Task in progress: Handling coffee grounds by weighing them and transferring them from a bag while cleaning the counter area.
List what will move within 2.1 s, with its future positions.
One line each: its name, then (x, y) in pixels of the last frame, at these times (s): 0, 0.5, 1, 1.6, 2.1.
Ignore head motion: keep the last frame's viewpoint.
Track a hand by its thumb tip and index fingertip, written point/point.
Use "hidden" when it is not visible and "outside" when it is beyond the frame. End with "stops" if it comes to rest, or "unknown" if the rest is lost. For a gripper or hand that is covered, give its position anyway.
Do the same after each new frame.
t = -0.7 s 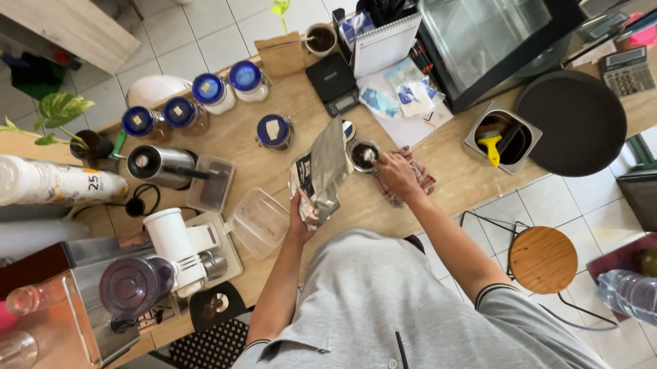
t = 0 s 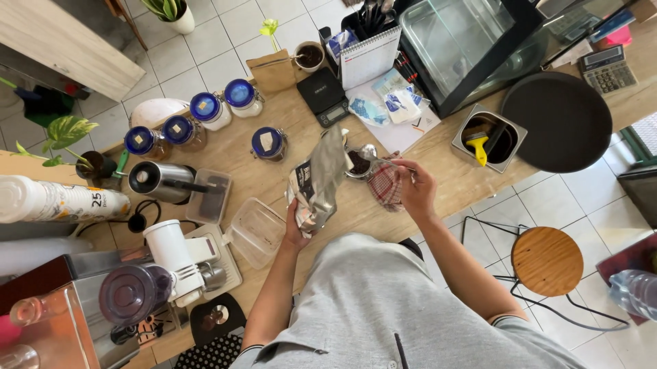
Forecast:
silver coffee bag: (319, 182) (321, 190) (338, 187) (337, 190) (341, 186)
metal spoon: (383, 160) (369, 166) hidden hidden hidden
left hand: (292, 195)/(313, 204) (294, 195)/(313, 212) (305, 188)/(325, 206) (305, 188)/(319, 195) (299, 194)/(313, 194)
right hand: (397, 164)/(388, 162) (385, 175)/(378, 174) (374, 183)/(380, 189) (352, 204)/(353, 194) (362, 186)/(364, 184)

